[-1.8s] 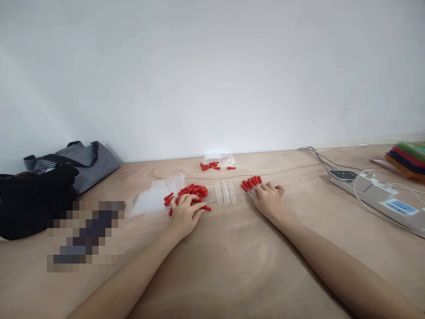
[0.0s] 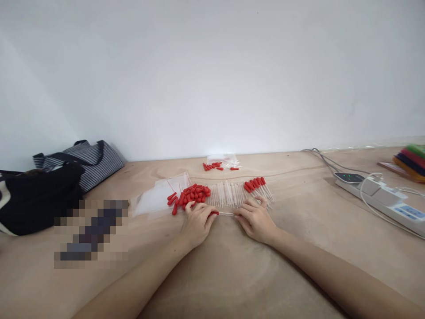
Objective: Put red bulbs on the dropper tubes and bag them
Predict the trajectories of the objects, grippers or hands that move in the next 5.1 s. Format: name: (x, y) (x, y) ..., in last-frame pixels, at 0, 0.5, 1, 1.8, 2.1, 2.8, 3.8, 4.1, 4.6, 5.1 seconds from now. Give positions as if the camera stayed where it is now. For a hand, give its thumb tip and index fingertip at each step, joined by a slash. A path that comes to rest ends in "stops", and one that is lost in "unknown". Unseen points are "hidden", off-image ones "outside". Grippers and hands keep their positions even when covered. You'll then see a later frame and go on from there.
red rubber bulb: (213, 213) (214, 213) (216, 219) (219, 219) (219, 220) (218, 216) (248, 189) stops
clear glass dropper tube: (229, 214) (229, 213) (230, 220) (231, 219) (231, 221) (231, 217) (256, 200) (253, 198) hidden hidden
left hand: (215, 214)/(218, 215) (217, 214)/(217, 214) (220, 220)/(221, 221) (221, 218)/(224, 219) (222, 219)/(223, 222) (221, 217)/(221, 220) (214, 217)/(216, 215) (211, 212)/(211, 209) (204, 191)/(208, 191) (205, 191)/(207, 192)
right hand: (238, 215)/(236, 218) (232, 217)/(225, 214) (232, 221)/(227, 221) (237, 219)/(231, 220) (232, 220)/(232, 223) (231, 219)/(232, 219) (258, 191)/(261, 196) (252, 191)/(256, 194) (247, 193)/(248, 194) (247, 194)/(246, 195)

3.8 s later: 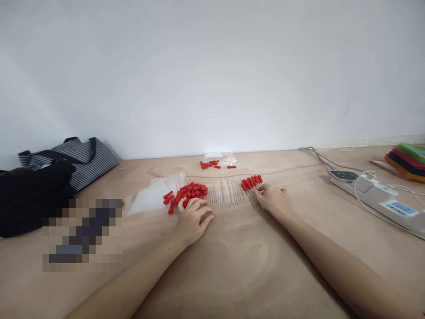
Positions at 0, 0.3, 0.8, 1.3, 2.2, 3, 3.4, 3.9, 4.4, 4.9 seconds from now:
red rubber bulb: hidden hidden hidden (203, 189) (210, 216) (213, 208) (213, 210) (215, 212) (216, 215) (218, 217)
clear glass dropper tube: hidden hidden (239, 193) (240, 194) (228, 215) (228, 209) (227, 210) (227, 213) (227, 215) (228, 218)
left hand: (210, 216)/(212, 214) (207, 211)/(208, 208) (201, 190)/(205, 189) (202, 190)/(204, 191) (207, 219)/(213, 212) (214, 210)/(216, 210) (216, 211)/(218, 210) (216, 212)/(222, 211) (219, 214)/(222, 215) (220, 216)/(222, 219)
right hand: (255, 189)/(258, 194) (249, 189)/(252, 192) (244, 191)/(244, 193) (243, 192)/(243, 194) (238, 216)/(240, 218) (234, 209)/(233, 212) (231, 213)/(224, 213) (229, 215)/(225, 216) (229, 217)/(226, 219) (226, 217)/(225, 222)

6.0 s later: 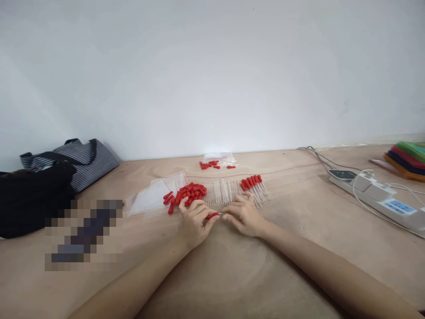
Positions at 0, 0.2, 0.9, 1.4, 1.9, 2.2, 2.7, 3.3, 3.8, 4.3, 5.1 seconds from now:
red rubber bulb: (212, 215) (212, 215) (240, 184) stops
clear glass dropper tube: (226, 214) (226, 214) (244, 194) hidden hidden hidden hidden hidden hidden hidden hidden
red rubber bulb: hidden hidden hidden hidden hidden hidden (188, 187) (207, 224) (213, 213) (210, 210) (212, 217)
clear glass dropper tube: hidden hidden hidden hidden (235, 193) (237, 197) (228, 216) (226, 220) (227, 211) (226, 214) (227, 215)
left hand: (218, 214)/(215, 217) (217, 214)/(216, 213) (208, 211)/(210, 207) (209, 211)/(210, 211) (199, 197)/(199, 194) (202, 195)/(208, 196) (206, 192)/(205, 192) (204, 226)/(208, 219) (215, 214)/(216, 215) (212, 211)/(214, 213) (218, 217)/(217, 220)
right hand: (225, 215)/(223, 216) (230, 214)/(228, 215) (244, 193)/(245, 191) (240, 184)/(242, 190) (238, 186)/(240, 190) (240, 196)/(241, 198) (242, 213)/(245, 215) (231, 218)/(234, 219) (237, 211)/(231, 210) (234, 217)/(229, 216) (238, 217)/(230, 217)

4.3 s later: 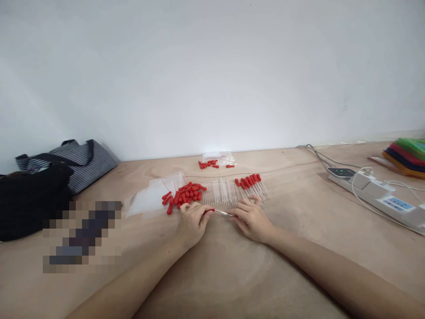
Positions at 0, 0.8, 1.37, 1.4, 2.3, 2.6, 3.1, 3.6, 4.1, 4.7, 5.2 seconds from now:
red rubber bulb: (209, 210) (211, 217) (209, 212) (209, 212) (214, 219) (215, 218) (214, 216) (225, 192) (239, 184) hidden hidden
clear glass dropper tube: (225, 214) (226, 214) (226, 211) (226, 211) (227, 218) (227, 218) (228, 215) (237, 199) (243, 194) hidden hidden
left hand: (211, 211)/(213, 213) (217, 217)/(217, 220) (214, 212)/(214, 211) (214, 212)/(215, 210) (217, 218)/(218, 220) (219, 218)/(218, 220) (217, 217)/(218, 218) (212, 213)/(210, 198) (208, 211)/(209, 209) (195, 200)/(190, 196) (199, 189)/(204, 188)
right hand: (233, 217)/(228, 216) (237, 217)/(229, 217) (232, 210)/(229, 212) (232, 210)/(229, 212) (228, 217)/(227, 224) (226, 216)/(226, 226) (230, 215)/(230, 220) (239, 201)/(238, 205) (246, 189)/(245, 190) (222, 188)/(228, 190) (229, 189)/(231, 193)

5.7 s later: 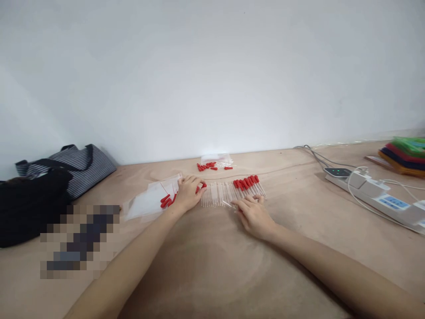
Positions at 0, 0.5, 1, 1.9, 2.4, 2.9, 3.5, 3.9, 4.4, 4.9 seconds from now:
red rubber bulb: (199, 188) (206, 219) (204, 213) (208, 217) (210, 222) (210, 225) (207, 222) (208, 218) (242, 185) (237, 187)
clear glass dropper tube: (231, 206) (231, 211) (228, 211) (223, 219) (223, 222) (224, 224) (222, 220) (224, 217) (250, 195) (243, 197)
left hand: (204, 189)/(205, 187) (206, 223)/(210, 213) (205, 216)/(208, 215) (210, 218)/(211, 217) (212, 222)/(214, 223) (216, 225)/(216, 227) (212, 222)/(210, 225) (212, 221)/(211, 211) (203, 216)/(204, 210) (204, 216)/(204, 215)
right hand: (239, 211)/(232, 208) (235, 212)/(235, 213) (232, 216)/(224, 213) (225, 222)/(220, 222) (226, 224)/(219, 223) (226, 224)/(223, 228) (227, 219)/(226, 222) (227, 216)/(227, 220) (247, 191)/(248, 193) (236, 193)/(239, 196)

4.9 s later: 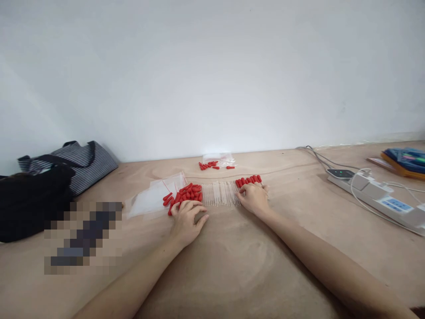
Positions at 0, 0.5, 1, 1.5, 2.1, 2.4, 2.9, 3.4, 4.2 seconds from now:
red rubber bulb: hidden hidden hidden hidden hidden (189, 197) (191, 190) (207, 220) (211, 208)
clear glass dropper tube: hidden hidden (233, 193) (232, 195) (229, 205) (229, 206) (229, 206) (229, 202) (227, 206)
left hand: (206, 215)/(207, 214) (207, 217)/(207, 216) (204, 213)/(205, 214) (194, 198)/(193, 195) (199, 191)/(195, 195) (195, 193)/(193, 195) (197, 193)/(196, 196) (203, 222)/(209, 215) (211, 210)/(215, 210)
right hand: (239, 192)/(241, 195) (244, 190)/(242, 193) (237, 190)/(239, 193) (236, 195)/(237, 198) (236, 209)/(238, 212) (236, 209)/(238, 212) (235, 209)/(237, 211) (240, 206)/(234, 206) (237, 210)/(229, 209)

